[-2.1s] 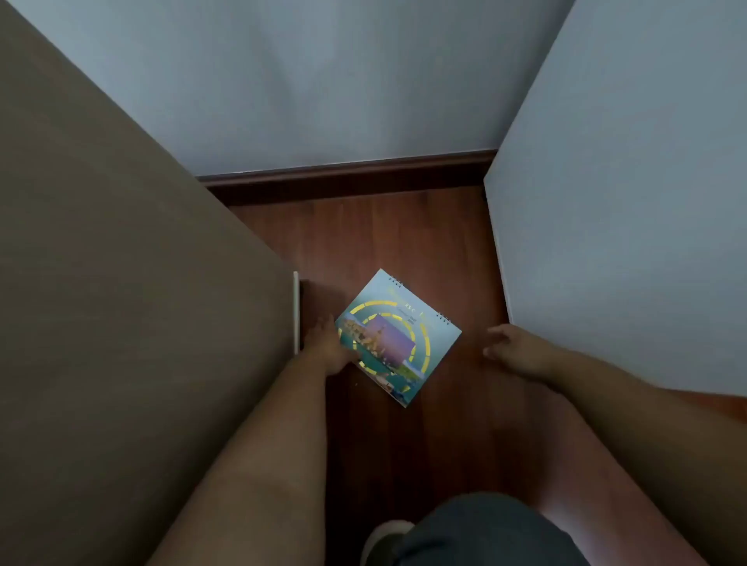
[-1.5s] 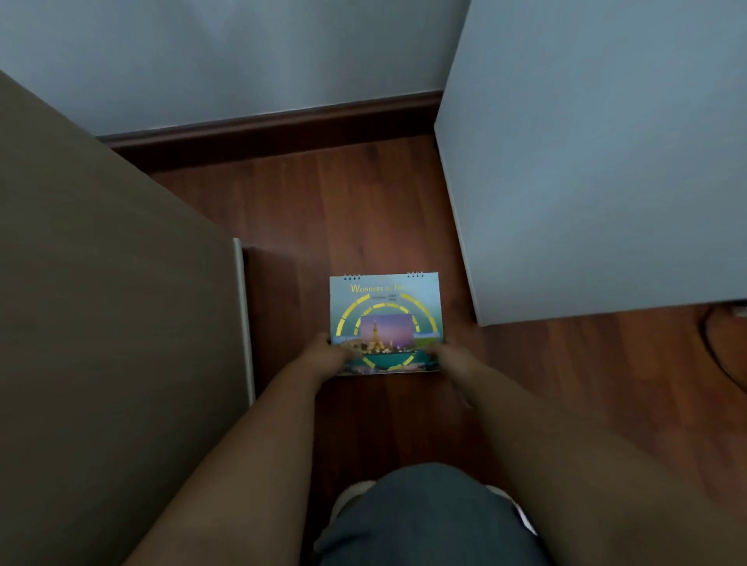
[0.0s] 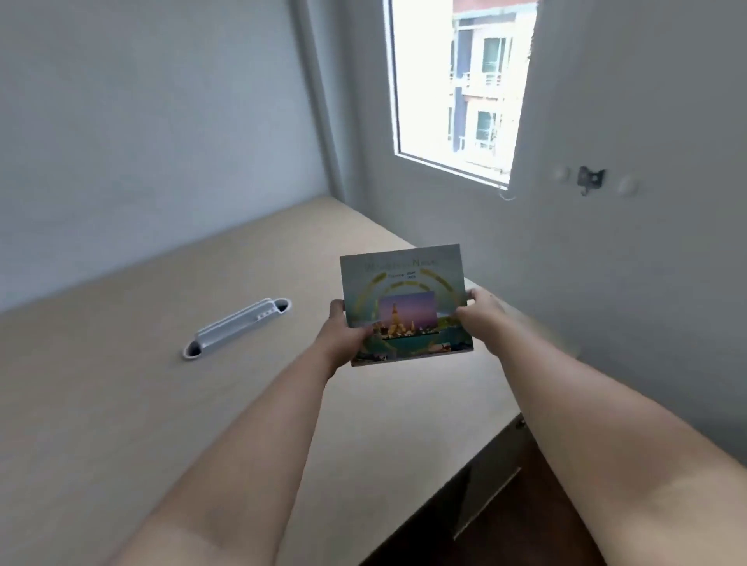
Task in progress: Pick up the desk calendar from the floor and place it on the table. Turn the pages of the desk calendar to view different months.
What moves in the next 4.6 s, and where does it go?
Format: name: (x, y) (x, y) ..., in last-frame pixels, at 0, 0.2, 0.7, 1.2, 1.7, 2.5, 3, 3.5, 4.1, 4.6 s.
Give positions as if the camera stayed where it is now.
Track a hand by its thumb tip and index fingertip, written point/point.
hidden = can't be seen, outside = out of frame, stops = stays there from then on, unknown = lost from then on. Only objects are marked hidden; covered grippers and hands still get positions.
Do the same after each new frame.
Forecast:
spiral-bound desk calendar: (406, 305) (288, 318) (232, 372) (235, 375) (239, 387) (231, 370) (232, 375) (242, 385) (244, 368) (243, 367)
left hand: (377, 324)/(357, 310) (254, 335)/(240, 324) (202, 395)/(189, 384) (219, 410)/(175, 402) (194, 419)/(184, 414) (146, 352)/(145, 349) (165, 385)/(180, 394) (181, 390)/(182, 387) (196, 399)/(197, 393) (213, 399)/(210, 385)
right hand: (455, 315)/(453, 303) (342, 311)/(335, 301) (277, 344)/(273, 333) (284, 383)/(278, 362) (294, 376)/(289, 370) (280, 355)/(280, 344) (277, 366)/(280, 350) (284, 362)/(294, 360) (275, 321)/(272, 314) (280, 335)/(275, 320)

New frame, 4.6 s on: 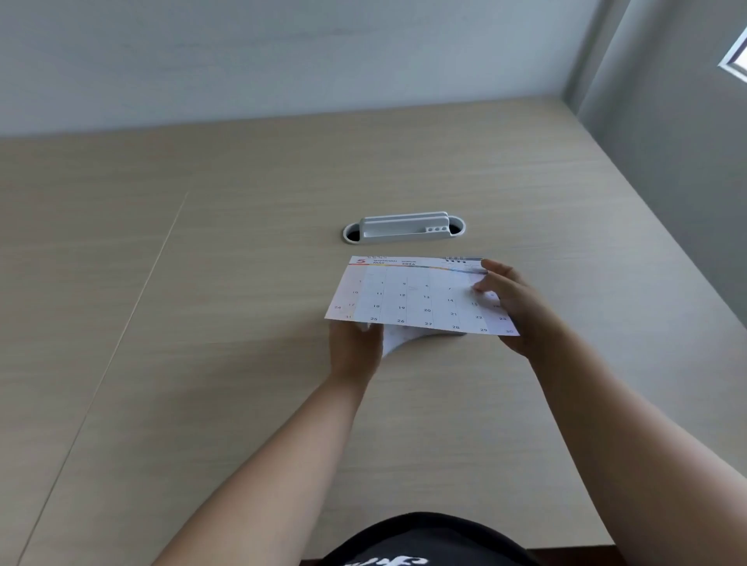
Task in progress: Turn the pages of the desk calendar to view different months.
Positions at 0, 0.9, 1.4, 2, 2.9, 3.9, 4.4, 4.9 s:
spiral-bound desk calendar: (418, 300) (415, 300) (416, 299) (417, 287) (422, 312) (424, 315) (427, 315) (416, 299)
left hand: (377, 317)/(378, 298) (349, 284)/(350, 271) (360, 252)/(362, 247) (360, 235)/(356, 223) (357, 300)/(350, 276) (347, 297)/(351, 293) (352, 299)/(351, 289) (355, 303)/(358, 296)
right hand: (476, 288)/(476, 265) (490, 278)/(479, 276) (452, 258)/(467, 261) (461, 229)/(483, 241) (483, 277)/(483, 259) (479, 293)/(491, 271) (486, 285)/(498, 265) (494, 214)/(493, 199)

